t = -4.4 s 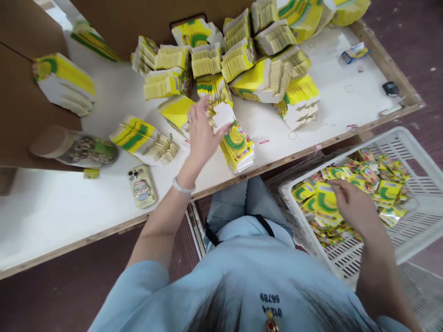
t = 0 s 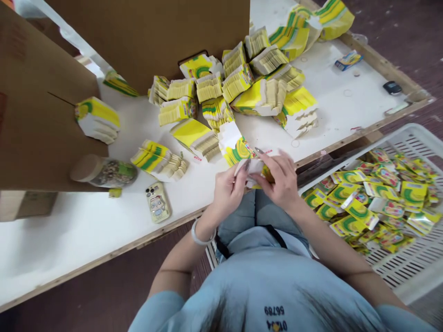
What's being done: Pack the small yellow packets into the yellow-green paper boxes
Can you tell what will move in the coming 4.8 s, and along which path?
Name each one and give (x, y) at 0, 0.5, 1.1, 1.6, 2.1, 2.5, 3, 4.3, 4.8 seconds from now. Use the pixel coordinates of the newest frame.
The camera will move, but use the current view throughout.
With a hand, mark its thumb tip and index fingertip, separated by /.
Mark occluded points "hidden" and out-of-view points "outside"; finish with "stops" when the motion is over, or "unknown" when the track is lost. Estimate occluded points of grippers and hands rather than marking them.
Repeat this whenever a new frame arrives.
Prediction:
yellow-green paper box: (258, 170) (281, 183) (270, 213) (264, 235) (262, 232) (317, 212) hidden hidden hidden
yellow-green paper box: hidden (240, 150) (240, 150) (240, 150) (240, 150) (240, 150) (229, 137) (268, 194) (266, 228)
left hand: (243, 165)/(250, 171) (279, 210)/(273, 175) (262, 213)/(258, 191) (250, 217)/(257, 196) (254, 216)/(261, 198) (243, 151)/(236, 138) (211, 110)/(207, 112) (259, 193)/(260, 179) (257, 219)/(263, 207)
right hand: (255, 177)/(259, 155) (285, 180)/(272, 169) (275, 202)/(276, 199) (271, 229)/(266, 213) (267, 230)/(256, 211) (322, 202)/(315, 195) (284, 178)/(292, 157) (275, 180)/(283, 169) (270, 208)/(266, 213)

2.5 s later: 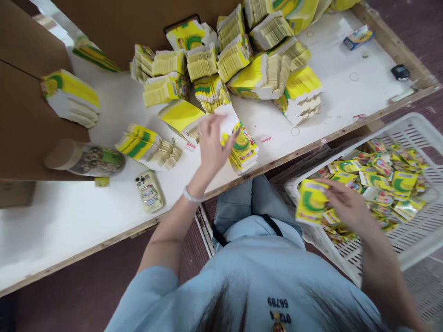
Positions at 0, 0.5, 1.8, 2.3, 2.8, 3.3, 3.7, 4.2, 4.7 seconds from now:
white plastic basket: (370, 194) (370, 194) (370, 194) (370, 194) (370, 194) (370, 194) (370, 194) (417, 207) (408, 231)
yellow-green paper box: (238, 140) (224, 123) (266, 185) (262, 220) (261, 224) (265, 229) hidden hidden hidden
left hand: (239, 138)/(231, 124) (203, 90)/(198, 93) (256, 184)/(257, 169) (253, 210)/(259, 197) unknown
right hand: (318, 192)/(311, 185) (282, 168)/(291, 146) (273, 170)/(282, 159) (266, 199)/(262, 204) (266, 218)/(258, 203) (265, 221)/(260, 206) (311, 180)/(334, 167) (301, 203)/(316, 189) (353, 266)/(364, 247)

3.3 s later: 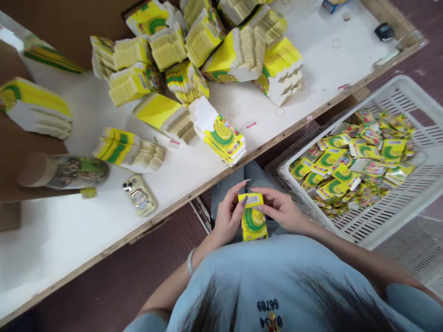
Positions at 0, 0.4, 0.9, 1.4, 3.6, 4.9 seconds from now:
white plastic basket: (363, 163) (363, 163) (383, 170) (385, 195) (334, 165) (334, 165)
yellow-green paper box: (219, 132) (219, 132) (219, 132) (219, 132) (219, 132) (231, 149)
left hand: (243, 201)/(244, 183) (277, 186)/(278, 168) (271, 184)/(272, 169) (268, 182)/(271, 170) (236, 182)/(238, 179) (233, 177)/(219, 143)
right hand: (253, 209)/(247, 195) (297, 162)/(318, 145) (292, 186)/(305, 170) (347, 237)/(355, 217) (261, 146)/(263, 145) (212, 146)/(202, 142)

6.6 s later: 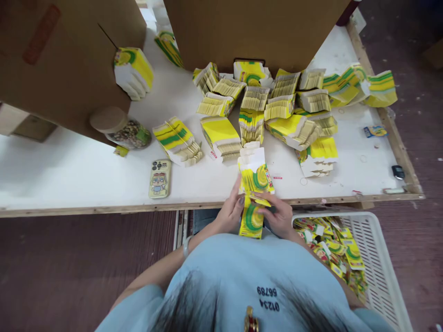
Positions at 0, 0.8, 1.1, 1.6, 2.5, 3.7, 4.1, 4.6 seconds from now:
yellow-green paper box: (253, 216) (270, 214) hidden hidden hidden hidden hidden hidden
yellow-green paper box: (256, 174) (256, 174) (255, 171) (260, 158) (261, 157) (248, 205) (252, 210) (252, 217)
left hand: (245, 198)/(250, 181) (259, 177)/(264, 172) (260, 148)/(257, 143) (258, 133)/(253, 137) (260, 163)/(249, 133) (249, 191)/(245, 176) (248, 194)/(251, 184) (250, 196)/(251, 196)

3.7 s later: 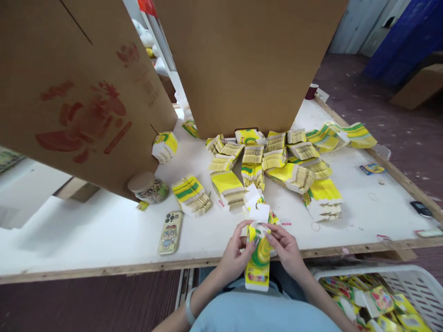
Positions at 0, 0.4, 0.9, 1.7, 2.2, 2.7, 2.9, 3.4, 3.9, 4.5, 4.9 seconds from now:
yellow-green paper box: (259, 257) (264, 264) (265, 273) hidden hidden hidden hidden hidden hidden hidden hidden
yellow-green paper box: hidden (263, 210) (263, 210) (263, 204) (280, 214) (295, 222) (283, 227) (274, 249) (274, 266) stops
left hand: (258, 240)/(254, 224) (257, 244)/(260, 232) (260, 247)/(262, 246) (262, 192)/(251, 177) (270, 198)/(263, 206) (291, 252)/(285, 210) (282, 239)/(284, 214) (265, 242)/(261, 218) (261, 241)/(273, 230) (268, 246)/(275, 234) (266, 245)/(276, 233)
right hand: (267, 235)/(262, 227) (271, 243)/(270, 233) (267, 263)/(260, 242) (374, 278)/(379, 271) (271, 216)/(277, 201) (290, 224)/(279, 217) (293, 219)/(283, 215) (281, 239)/(287, 227) (273, 266)/(274, 247) (278, 264)/(270, 241) (276, 263)/(268, 239)

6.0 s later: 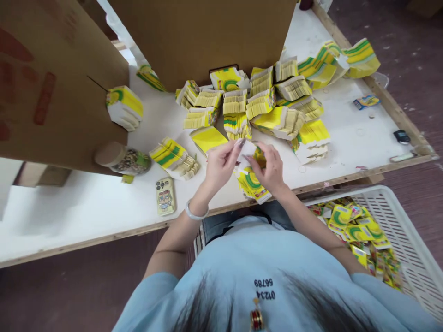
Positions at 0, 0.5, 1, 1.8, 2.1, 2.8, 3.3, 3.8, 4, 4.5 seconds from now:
yellow-green paper box: (253, 156) (272, 166) (249, 185) (239, 222) (238, 217) (237, 216) (306, 204) hidden hidden hidden
yellow-green paper box: hidden hidden hidden (232, 179) (232, 179) (232, 179) (232, 179) (246, 171) (250, 168) (294, 271)
left hand: (238, 144)/(244, 149) (268, 189)/(267, 159) (244, 184)/(234, 163) (225, 204)/(239, 191) (231, 201)/(238, 188) (231, 201)/(238, 187) (239, 168)/(237, 159) unknown
right hand: (249, 160)/(253, 144) (278, 162)/(264, 155) (258, 176)/(267, 162) (247, 210)/(241, 201) (240, 210)/(235, 196) (244, 210)/(233, 194) (300, 186)/(293, 182) (355, 217)/(367, 205) (327, 202)/(331, 187) (254, 190)/(257, 172)

